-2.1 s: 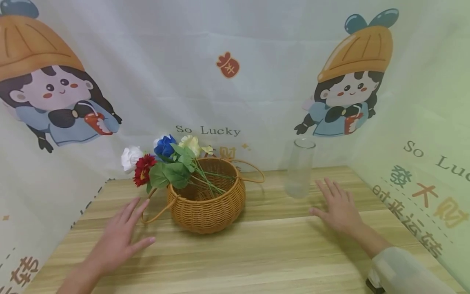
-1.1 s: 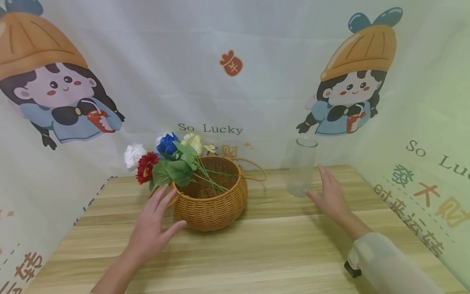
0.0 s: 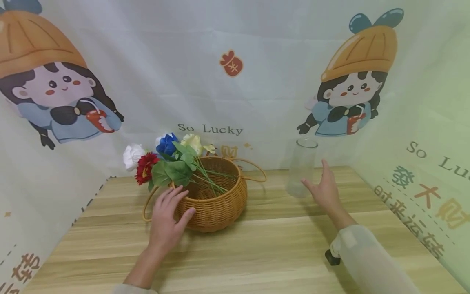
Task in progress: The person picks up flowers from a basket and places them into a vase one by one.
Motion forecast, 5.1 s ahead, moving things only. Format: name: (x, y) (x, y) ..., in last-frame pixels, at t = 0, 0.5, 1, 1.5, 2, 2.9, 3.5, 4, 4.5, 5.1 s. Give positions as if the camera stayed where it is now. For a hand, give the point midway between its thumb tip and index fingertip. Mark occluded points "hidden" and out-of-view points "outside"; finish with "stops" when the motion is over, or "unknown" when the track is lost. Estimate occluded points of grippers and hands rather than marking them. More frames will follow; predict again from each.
frosted glass vase: (302, 168) (301, 168) (302, 168) (302, 169) (302, 169) (301, 172) (297, 177) (294, 180) (288, 181) (282, 182)
right hand: (302, 168) (301, 166) (300, 165) (298, 164) (297, 161) (297, 165) (294, 170) (290, 172) (286, 174) (279, 173)

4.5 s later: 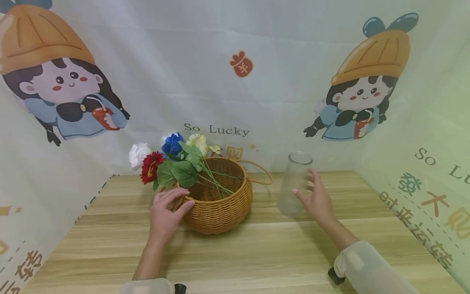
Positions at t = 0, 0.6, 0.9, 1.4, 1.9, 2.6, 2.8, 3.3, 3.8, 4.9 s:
right hand: (291, 177) (285, 176) (284, 175) (292, 169) (293, 162) (267, 159) (257, 158) (234, 158) (211, 160) (207, 177)

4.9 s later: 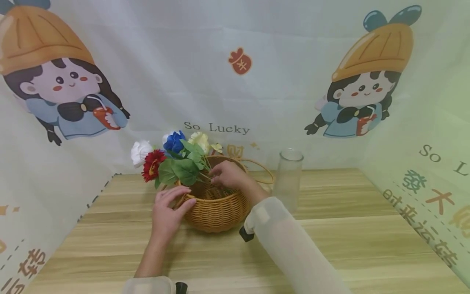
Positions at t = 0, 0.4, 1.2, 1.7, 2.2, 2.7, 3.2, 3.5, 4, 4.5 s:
blue-purple iris: hidden hidden (166, 143) (162, 132) (143, 152) (149, 132) (153, 115) (160, 100) (174, 105) (161, 134)
white rose: (142, 153) (142, 153) (164, 117) (177, 119) (158, 143) (171, 126) (184, 123) (200, 115) (202, 117) (177, 117)
right hand: (207, 176) (209, 177) (210, 171) (210, 168) (206, 167) (202, 156) (203, 148) (208, 142) (213, 152) (209, 158)

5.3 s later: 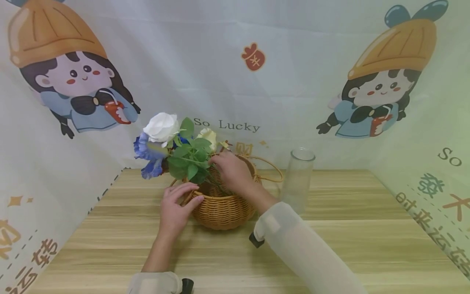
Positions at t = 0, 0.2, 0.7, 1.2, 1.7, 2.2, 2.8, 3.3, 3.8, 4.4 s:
blue-purple iris: (149, 154) (146, 163) (142, 197) (146, 182) (164, 134) (182, 110) (204, 95) (239, 77) (271, 65) (315, 46)
white rose: (162, 128) (156, 136) (145, 184) (149, 162) (178, 117) (158, 128) (151, 144) stops
right hand: (208, 163) (207, 165) (209, 171) (210, 169) (217, 155) (221, 151) (229, 149) (242, 145) (257, 136) (283, 123)

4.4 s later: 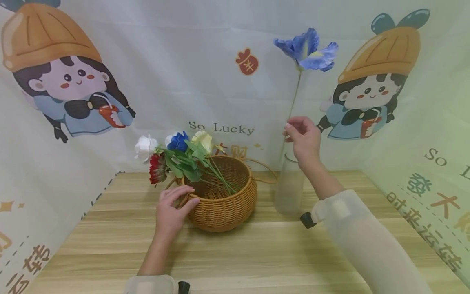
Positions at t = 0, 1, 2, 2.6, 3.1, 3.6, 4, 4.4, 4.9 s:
blue-purple iris: (306, 51) (315, 82) (329, 94) (350, 104) (353, 110) (343, 111) (318, 130) (315, 134) (315, 134)
right hand: (277, 125) (293, 137) (294, 140) (302, 143) (304, 145) (301, 150) (300, 156) (291, 170) (275, 170)

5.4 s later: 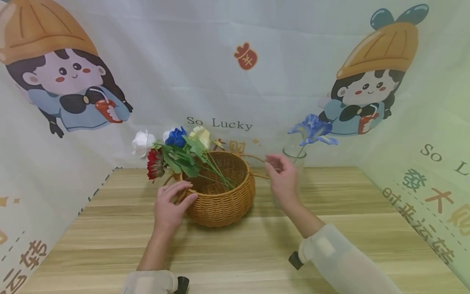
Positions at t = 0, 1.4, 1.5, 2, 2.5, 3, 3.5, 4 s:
pale yellow flower: (202, 136) (202, 136) (202, 136) (202, 136) (205, 137) (207, 132) (217, 119) (238, 101)
right hand: (258, 159) (216, 153) (215, 154) (213, 158) (211, 162) (210, 161) (212, 154) (224, 141)

